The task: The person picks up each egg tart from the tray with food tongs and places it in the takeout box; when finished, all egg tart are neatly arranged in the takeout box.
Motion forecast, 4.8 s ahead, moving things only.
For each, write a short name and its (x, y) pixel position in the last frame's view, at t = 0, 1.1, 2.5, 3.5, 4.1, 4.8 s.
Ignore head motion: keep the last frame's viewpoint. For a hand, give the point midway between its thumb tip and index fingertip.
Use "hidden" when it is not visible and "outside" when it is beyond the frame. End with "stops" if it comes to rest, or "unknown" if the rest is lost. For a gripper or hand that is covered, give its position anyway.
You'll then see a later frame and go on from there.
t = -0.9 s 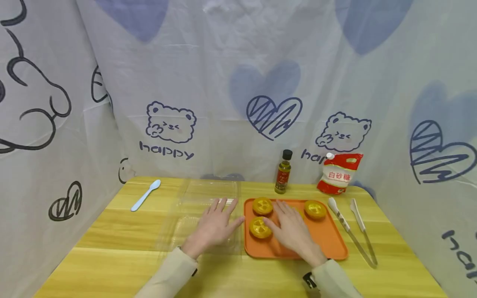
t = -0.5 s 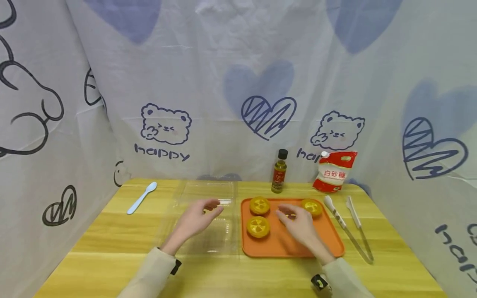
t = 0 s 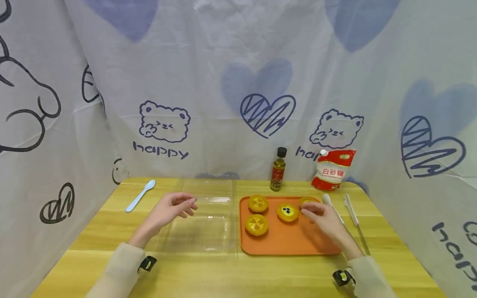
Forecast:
white-tipped metal food tongs: (352, 223) (352, 223) (352, 216) (339, 218) (336, 219) (336, 216)
left hand: (197, 198) (168, 211) stops
right hand: (297, 204) (343, 227) (346, 223) (339, 223) (337, 221) (336, 218)

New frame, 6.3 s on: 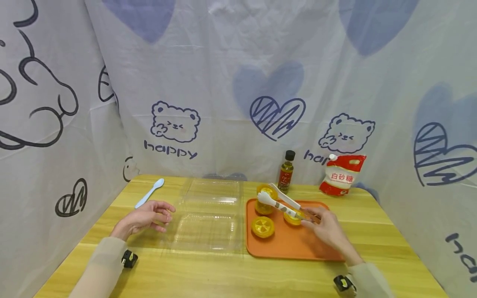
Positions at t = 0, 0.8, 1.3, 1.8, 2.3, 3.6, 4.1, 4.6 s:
white-tipped metal food tongs: (296, 210) (269, 212) (252, 213) (239, 214) (230, 214) (220, 219) stops
egg tart with yellow fruit topping: (267, 193) (238, 197) (219, 202) (206, 207) (198, 209) (189, 217) stops
right hand: (296, 211) (272, 213) (254, 214) (243, 213) (234, 213) (224, 217) stops

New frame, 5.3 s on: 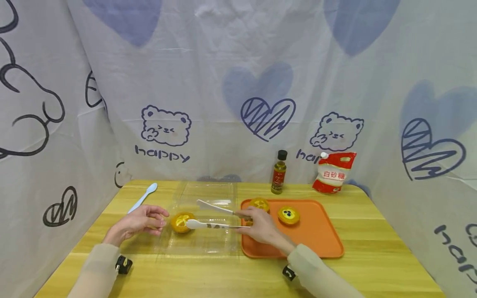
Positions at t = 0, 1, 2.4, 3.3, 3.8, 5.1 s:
white-tipped metal food tongs: (230, 219) (262, 214) (303, 217) (321, 220) (322, 224) (315, 219)
egg tart with blueberries: (288, 215) (288, 215) (288, 215) (288, 215) (288, 215) (281, 207)
right hand: (233, 218) (264, 214) (302, 216) (319, 221) (320, 223) (313, 217)

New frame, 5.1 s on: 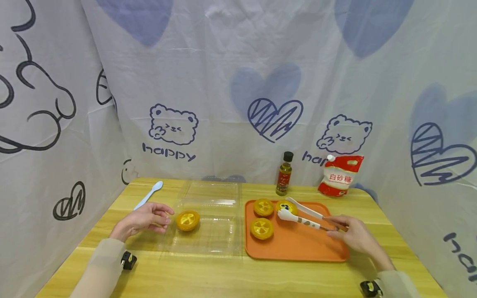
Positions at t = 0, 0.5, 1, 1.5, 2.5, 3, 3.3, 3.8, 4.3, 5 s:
white-tipped metal food tongs: (320, 222) (309, 218) (298, 216) (284, 217) (251, 229) (240, 230) (237, 229) (232, 231) (229, 232) (237, 229)
egg tart with blueberries: (286, 209) (276, 204) (264, 202) (251, 203) (216, 220) (204, 226) (201, 228) (196, 233) (195, 237) (197, 238)
right hand: (319, 220) (308, 217) (298, 215) (285, 217) (255, 228) (244, 226) (242, 225) (237, 227) (235, 227) (241, 224)

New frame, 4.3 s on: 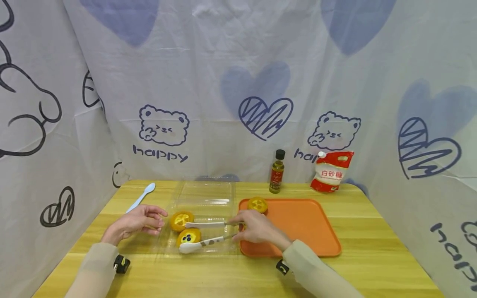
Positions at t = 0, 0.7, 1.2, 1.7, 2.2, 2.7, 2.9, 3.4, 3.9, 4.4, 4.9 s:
white-tipped metal food tongs: (223, 231) (231, 228) (226, 230) (224, 231) (232, 226) (248, 224) (253, 224) (268, 220) (280, 220) (290, 223) (291, 228)
right hand: (229, 226) (235, 223) (232, 225) (229, 226) (236, 223) (251, 223) (256, 222) (270, 219) (281, 219) (290, 221) (292, 224)

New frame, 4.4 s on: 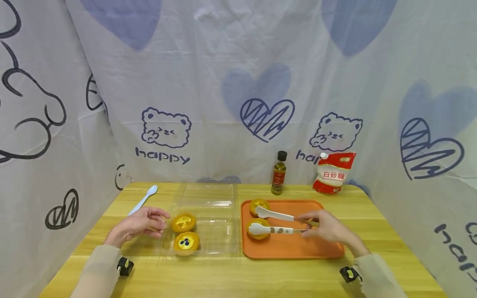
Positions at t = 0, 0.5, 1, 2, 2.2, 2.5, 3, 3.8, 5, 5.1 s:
white-tipped metal food tongs: (292, 224) (294, 229) (293, 229) (288, 220) (284, 219) (277, 215) (264, 216) (244, 218) stops
egg tart with yellow fruit topping: (259, 229) (259, 229) (258, 227) (251, 214) (247, 211) (240, 206) (228, 209) (211, 216) (207, 223) (207, 223)
right hand: (293, 223) (295, 226) (294, 225) (288, 219) (284, 218) (278, 215) (266, 215) (248, 217) stops

